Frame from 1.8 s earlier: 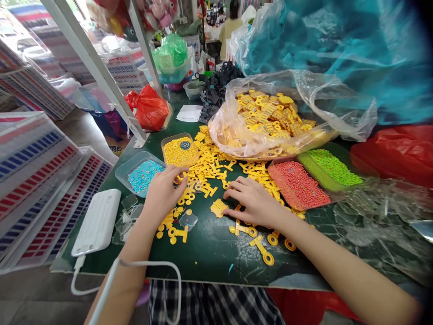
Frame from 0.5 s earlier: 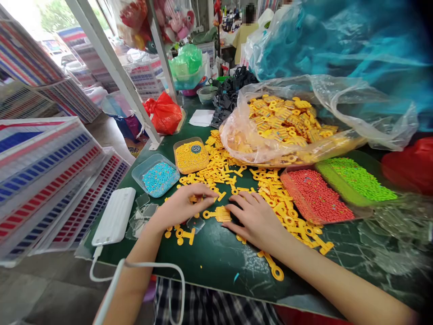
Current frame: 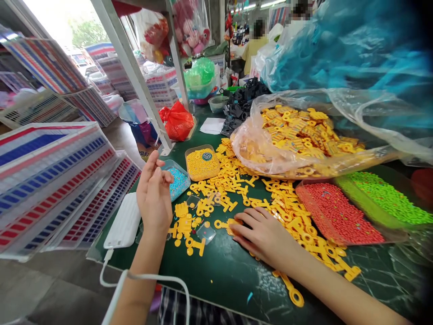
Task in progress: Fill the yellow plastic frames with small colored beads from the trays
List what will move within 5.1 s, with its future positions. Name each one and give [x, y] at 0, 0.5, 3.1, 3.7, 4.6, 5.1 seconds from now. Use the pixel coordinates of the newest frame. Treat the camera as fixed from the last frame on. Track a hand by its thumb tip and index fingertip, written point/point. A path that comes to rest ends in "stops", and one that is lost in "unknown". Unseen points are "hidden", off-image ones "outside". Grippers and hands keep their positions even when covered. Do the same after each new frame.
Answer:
left hand: [159, 166]/[159, 153] [166, 165]/[166, 166] [241, 221]/[238, 221] [242, 223]/[238, 223] [177, 187]/[175, 189] [179, 180]/[174, 184]
right hand: [234, 231]/[234, 231] [233, 230]/[235, 232] [263, 254]/[260, 254] [253, 205]/[249, 200] [260, 211]/[258, 216] [263, 211]/[258, 218]

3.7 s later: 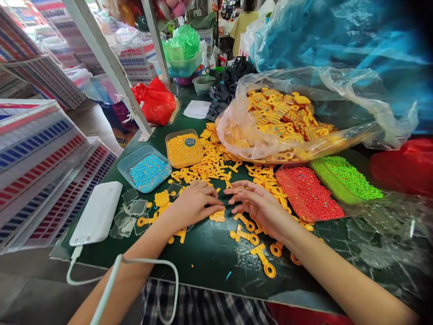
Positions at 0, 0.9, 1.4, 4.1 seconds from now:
left hand: [223, 209]/[220, 209] [155, 176]/[153, 178] [157, 168]/[152, 173] [197, 146]/[190, 147]
right hand: [233, 191]/[230, 186] [240, 196]/[238, 201] [243, 196]/[239, 203] [245, 195]/[236, 196]

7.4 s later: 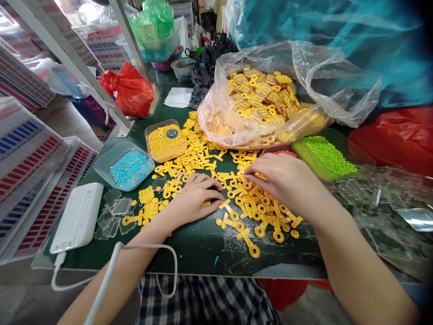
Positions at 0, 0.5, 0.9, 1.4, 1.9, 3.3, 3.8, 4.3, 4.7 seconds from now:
left hand: [223, 203]/[224, 204] [218, 203]/[218, 206] [213, 197]/[210, 198] [220, 203]/[214, 202] [209, 199]/[201, 201] [202, 197]/[200, 197] [202, 197]/[201, 195] [204, 196]/[201, 190] [201, 192]/[198, 190]
right hand: [246, 174]/[250, 180] [228, 191]/[233, 194] [226, 194]/[231, 196] [226, 194]/[231, 196] [214, 203]/[220, 206] [202, 206]/[206, 207] [236, 165]/[234, 167] [344, 149]/[343, 149] [342, 171]/[336, 160]

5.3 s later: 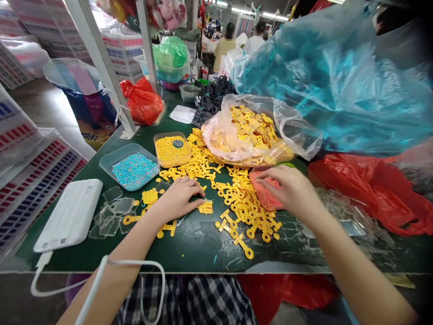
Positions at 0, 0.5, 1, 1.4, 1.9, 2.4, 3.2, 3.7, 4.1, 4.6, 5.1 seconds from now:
left hand: [205, 201]/[203, 199] [205, 202]/[201, 202] [205, 202]/[203, 200] [190, 235]/[188, 229] [195, 226]/[191, 221] [174, 232]/[172, 235] [199, 215]/[196, 216] [216, 170]/[209, 171] [285, 190]/[276, 188] [278, 190]/[275, 187] [210, 187]/[203, 187]
right hand: [255, 181]/[254, 181] [207, 213]/[206, 214] [207, 214]/[206, 211] [208, 214]/[205, 211] [209, 214]/[206, 211] [218, 202]/[213, 201] [220, 203]/[216, 203] [214, 213]/[215, 214] [205, 251]/[217, 244] [208, 246]/[218, 239] [324, 205]/[310, 195]

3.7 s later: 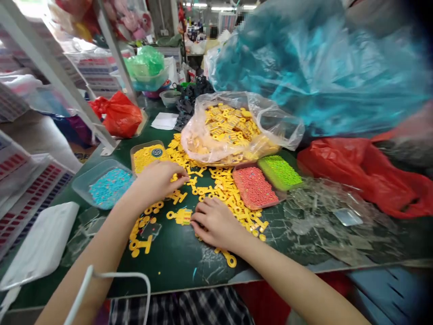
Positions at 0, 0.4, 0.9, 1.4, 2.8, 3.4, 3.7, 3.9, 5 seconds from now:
clear plastic cover: hidden hidden hidden hidden [336, 222] [312, 208] [253, 198] [203, 206] [186, 212]
left hand: [189, 177]/[185, 179] [266, 188]/[258, 187] [261, 188]/[258, 185] [181, 197]/[178, 196] [182, 209]/[184, 203] [181, 207]/[183, 205] [182, 205]/[186, 203] [182, 205]/[188, 191] [186, 222]/[186, 206]
right hand: [192, 222]/[195, 223] [180, 267]/[196, 256] [181, 261]/[197, 251] [304, 201]/[290, 191] [323, 217]/[325, 212] [297, 209]/[311, 202] [249, 206]/[250, 190] [203, 216]/[200, 199] [183, 216]/[187, 207]

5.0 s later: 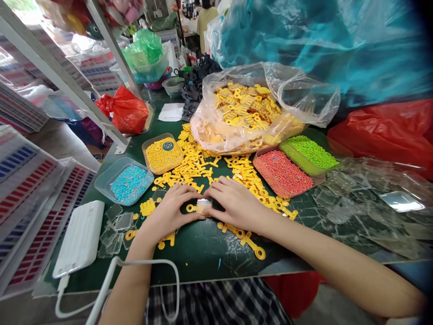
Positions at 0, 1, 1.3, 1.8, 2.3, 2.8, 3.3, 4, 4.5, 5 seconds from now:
yellow slotted plastic frame with ring handle: [202, 207] [202, 210] [203, 209] [202, 210] [211, 187] hidden hidden hidden hidden hidden
clear plastic cover: [204, 205] [204, 210] [204, 209] [204, 209] [215, 184] hidden hidden hidden hidden hidden
yellow T-shaped plastic piece with ring: [232, 229] [232, 229] [232, 229] [232, 229] [232, 229] [232, 229] [232, 229] [232, 229] [231, 228] [210, 223]
yellow plastic frame piece: hidden hidden hidden hidden hidden hidden hidden hidden [222, 175] [214, 182]
left hand: [206, 215]/[204, 199] [204, 220]/[205, 202] [201, 218]/[204, 203] [201, 219]/[202, 205] [202, 212]/[202, 185] [183, 187]/[186, 182] [186, 191]/[189, 189] [191, 195]/[194, 194] [234, 241]/[232, 229] [216, 227]/[206, 224]
right hand: [202, 209]/[206, 200] [206, 221]/[211, 206] [206, 222]/[210, 208] [206, 224]/[208, 207] [217, 178]/[217, 171] [215, 163]/[209, 166] [207, 167]/[203, 157] [215, 166]/[211, 163] [224, 175]/[215, 172] [215, 181]/[209, 180]

